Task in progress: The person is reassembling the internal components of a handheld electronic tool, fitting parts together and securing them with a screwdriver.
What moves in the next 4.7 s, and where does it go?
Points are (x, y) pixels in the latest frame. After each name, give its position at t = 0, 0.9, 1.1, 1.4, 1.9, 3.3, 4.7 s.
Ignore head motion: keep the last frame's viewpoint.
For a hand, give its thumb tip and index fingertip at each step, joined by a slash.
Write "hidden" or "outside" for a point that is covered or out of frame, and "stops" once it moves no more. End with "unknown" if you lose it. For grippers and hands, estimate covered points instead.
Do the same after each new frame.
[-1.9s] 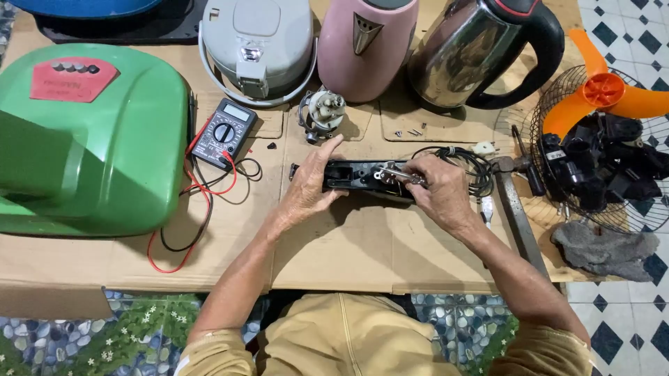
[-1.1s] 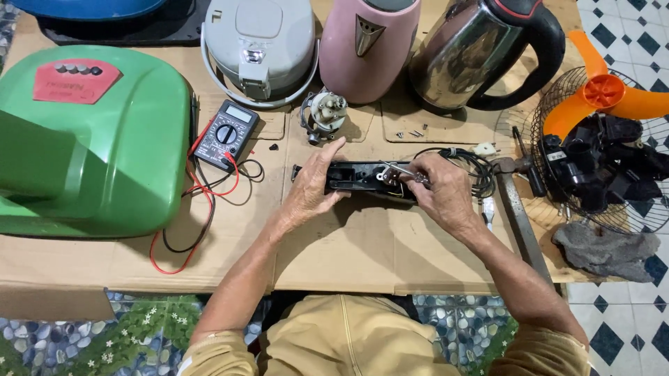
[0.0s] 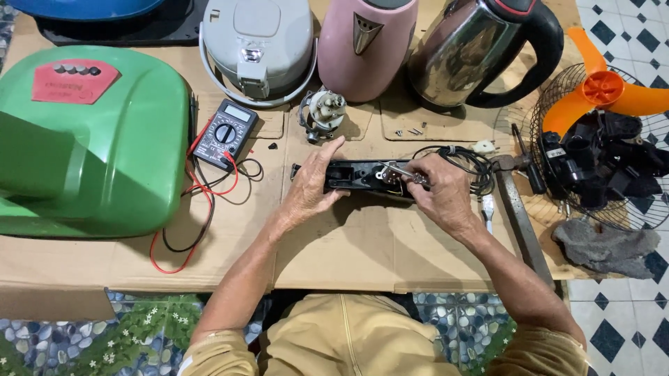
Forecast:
metal screwdriver: (411, 174) (415, 174) (415, 171) (415, 173) (426, 134) (430, 153) (424, 194)
left hand: (348, 193)/(342, 138) (347, 195)/(342, 139) (348, 195)/(341, 139) (348, 195)/(342, 139) (345, 201)/(346, 147) (359, 210)/(350, 151) (378, 187)/(373, 184)
right hand: (408, 180)/(408, 171) (408, 177)/(407, 173) (409, 176)/(410, 167) (407, 176)/(410, 170) (422, 141)/(421, 135) (441, 165)/(428, 147) (441, 200)/(438, 190)

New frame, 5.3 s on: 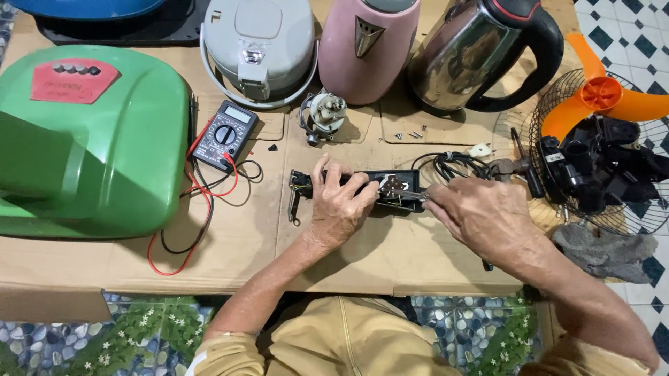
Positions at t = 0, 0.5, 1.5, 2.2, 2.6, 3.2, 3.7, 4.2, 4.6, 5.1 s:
metal screwdriver: (414, 194) (406, 200) (400, 191) (393, 186) hidden hidden hidden hidden hidden hidden
right hand: (429, 198)/(438, 200) (416, 198)/(434, 205) (417, 189)/(432, 194) (407, 185)/(418, 190) (402, 178)/(413, 181) (414, 174)/(419, 178) (416, 189)/(417, 197) (415, 190)/(413, 198) (413, 190)/(419, 198) (419, 185)/(419, 185)

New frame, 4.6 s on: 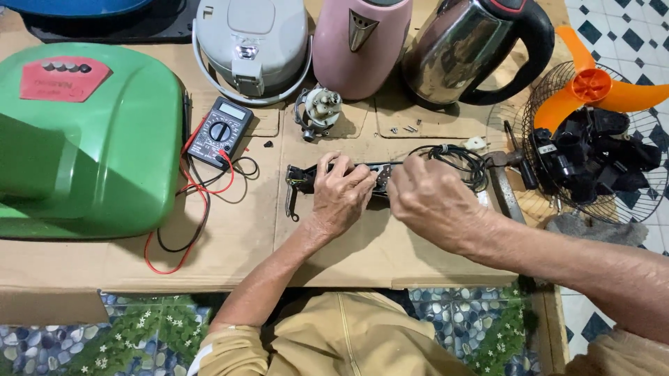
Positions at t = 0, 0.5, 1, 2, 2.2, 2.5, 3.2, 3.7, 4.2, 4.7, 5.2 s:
black plastic tool housing: (368, 176) (369, 175) (370, 174) (371, 176) (371, 175) (370, 175) (371, 175) (371, 175) (372, 175) (371, 174) (301, 179)
right hand: (409, 180)/(415, 187) (415, 174)/(415, 174) (418, 174)/(423, 178) (415, 165)/(411, 168) (416, 164)/(414, 171) (418, 163)/(414, 170) (427, 173)/(428, 177) (427, 171)/(432, 176) (427, 176)/(433, 182) (405, 180)/(410, 189) (396, 178)/(396, 180)

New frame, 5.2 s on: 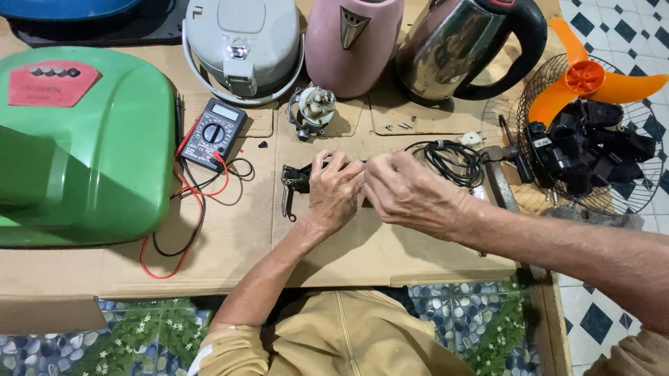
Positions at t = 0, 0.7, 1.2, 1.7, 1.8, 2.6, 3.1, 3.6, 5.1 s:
black plastic tool housing: (297, 179) (299, 177) (299, 179) (371, 173) stops
right hand: (392, 175)/(392, 177) (410, 170)/(412, 173) (400, 166)/(396, 170) (415, 170)/(418, 176) (417, 169)/(420, 174) (411, 163)/(413, 170) (409, 164)/(408, 164) (407, 162)/(407, 166) (413, 163)/(412, 167)

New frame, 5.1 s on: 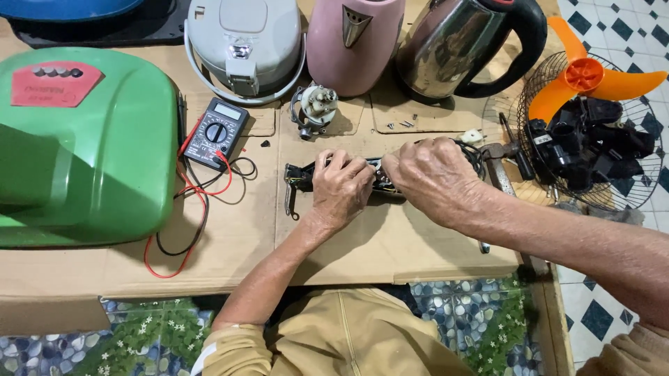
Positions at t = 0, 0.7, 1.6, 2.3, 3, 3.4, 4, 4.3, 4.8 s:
metal screwdriver: hidden (384, 169) (386, 181) (384, 186) (385, 175) (383, 178) (383, 180) (384, 176) (411, 118)
right hand: (413, 161)/(412, 165) (415, 148)/(409, 149) (382, 175)/(385, 166) (381, 174)/(385, 170) (381, 180)/(388, 169) (383, 178)/(387, 168) (380, 175)/(386, 169) (379, 183)/(386, 169) (400, 136)/(403, 136)

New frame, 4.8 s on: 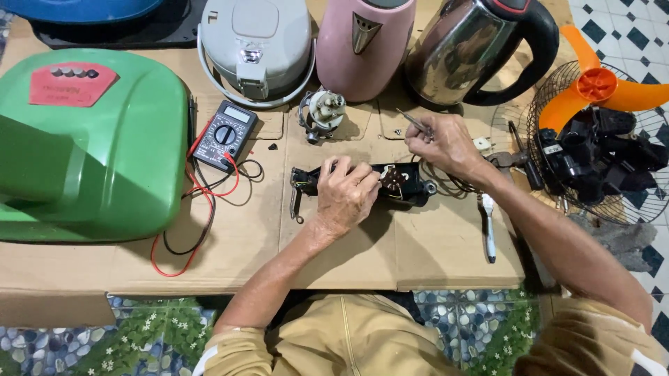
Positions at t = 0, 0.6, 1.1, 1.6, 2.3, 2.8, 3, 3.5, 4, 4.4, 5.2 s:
metal screwdriver: (419, 125) (373, 119) (393, 116) (429, 161) (431, 168) (423, 173) (416, 170) (427, 185) (429, 191) (429, 190) (424, 173)
round brown switch contact plate: (393, 180) (392, 175) (393, 178) (392, 177) (393, 174) (394, 176) (396, 175) (406, 181) (409, 186) (409, 187) (398, 178)
left hand: (376, 178)/(375, 176) (378, 173)/(375, 173) (378, 174)/(374, 173) (377, 177)/(375, 170) (375, 184)/(374, 159) (359, 191)/(362, 165) (360, 190)/(363, 166) stops
right hand: (408, 143)/(411, 143) (378, 132)/(379, 126) (393, 130)/(393, 126) (405, 180)/(408, 160) (405, 190)/(410, 157) (401, 177)/(405, 159) (394, 177)/(398, 160) (399, 187)/(402, 181) (402, 193)/(405, 191) (402, 193)/(406, 189) (398, 182)/(403, 173)

